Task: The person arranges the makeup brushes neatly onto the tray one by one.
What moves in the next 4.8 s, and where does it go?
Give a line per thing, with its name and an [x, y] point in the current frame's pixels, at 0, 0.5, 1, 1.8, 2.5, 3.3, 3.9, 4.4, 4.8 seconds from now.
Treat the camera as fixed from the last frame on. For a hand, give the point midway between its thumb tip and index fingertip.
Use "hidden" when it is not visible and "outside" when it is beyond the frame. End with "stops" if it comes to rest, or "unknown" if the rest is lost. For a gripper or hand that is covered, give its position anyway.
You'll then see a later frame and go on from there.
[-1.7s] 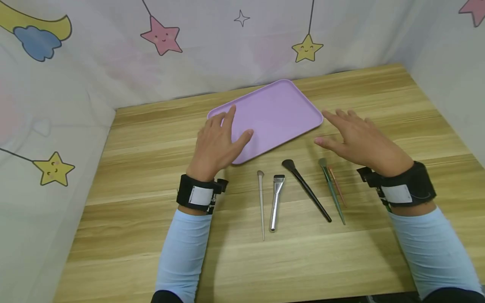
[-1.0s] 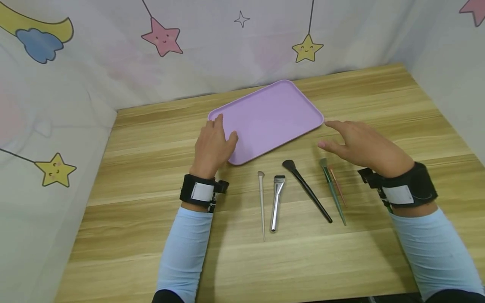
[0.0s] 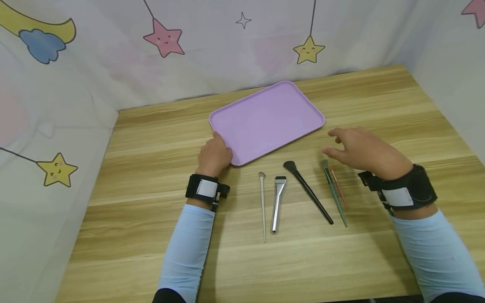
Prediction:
purple plastic tray: [268, 121] [269, 122] [272, 123] [276, 126] stops
small pink makeup brush: [339, 187] [339, 187] [339, 187] [339, 187] [339, 187] [337, 188] [338, 172] [338, 161] [334, 152]
right hand: [320, 143] [319, 145] [319, 150] [327, 162] [329, 173] [336, 183] [331, 170] [329, 160] [324, 151]

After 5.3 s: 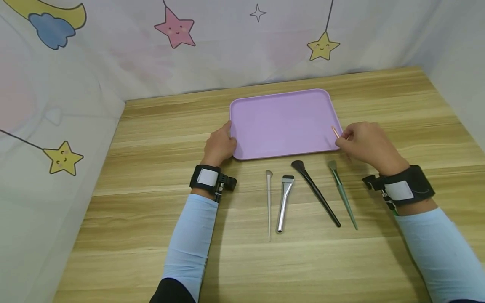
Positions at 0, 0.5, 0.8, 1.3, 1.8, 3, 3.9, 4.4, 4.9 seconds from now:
small pink makeup brush: [343, 146] [341, 141] [338, 139] [335, 134] stops
green makeup brush: [343, 194] [343, 194] [343, 194] [343, 194] [343, 194] [343, 194] [343, 193] [343, 185] [345, 169]
right hand: [336, 143] [333, 138] [331, 136] [328, 133] [329, 133] [335, 179] [338, 187] [337, 181] [339, 168]

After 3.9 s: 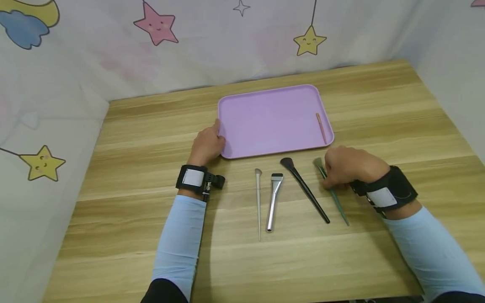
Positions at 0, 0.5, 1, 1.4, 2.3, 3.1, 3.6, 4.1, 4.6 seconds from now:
green makeup brush: [331, 190] [331, 182] [333, 166] [326, 159] [323, 145] [324, 136] [321, 134] [321, 132] [319, 128]
right hand: [325, 184] [324, 179] [326, 165] [319, 157] [316, 144] [316, 131] [312, 128] [311, 125] [309, 122]

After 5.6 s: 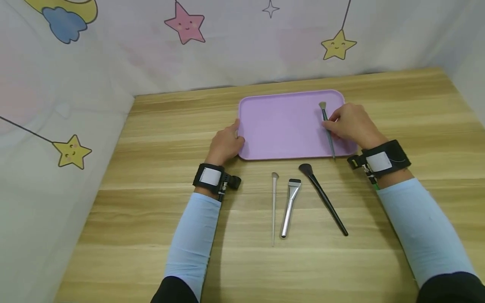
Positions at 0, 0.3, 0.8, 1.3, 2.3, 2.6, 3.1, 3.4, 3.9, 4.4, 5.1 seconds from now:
right hand: [320, 127] [318, 128] [316, 127] [315, 133] [314, 133] [315, 136] [316, 144] [316, 147] [315, 155] [315, 164] [315, 174]

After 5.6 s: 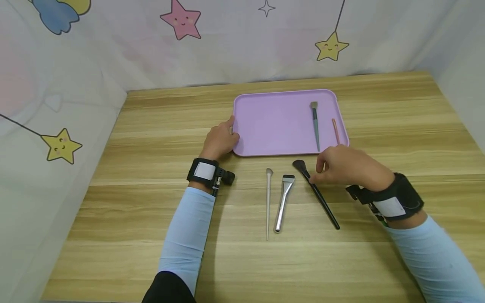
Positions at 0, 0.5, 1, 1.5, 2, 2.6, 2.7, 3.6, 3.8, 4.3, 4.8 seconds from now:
black makeup brush: [317, 194] [317, 194] [317, 195] [312, 180] [310, 166] [308, 155] [308, 153] [305, 145] [304, 142] [302, 141] [299, 135]
right hand: [309, 178] [308, 185] [311, 192] [306, 181] [303, 167] [300, 156] [300, 154] [298, 145] [296, 142] [295, 139] [293, 135]

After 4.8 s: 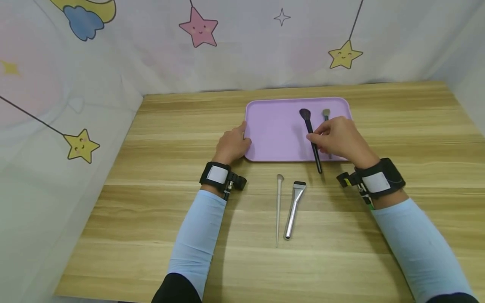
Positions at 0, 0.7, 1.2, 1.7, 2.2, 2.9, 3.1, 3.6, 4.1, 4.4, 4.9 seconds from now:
black makeup brush: [312, 141] [312, 137] [311, 136] [311, 134] [308, 133] stops
right hand: [306, 140] [306, 137] [304, 135] [305, 134] [302, 132] [300, 133] [300, 133] [298, 131] [298, 135] [296, 138] [295, 143]

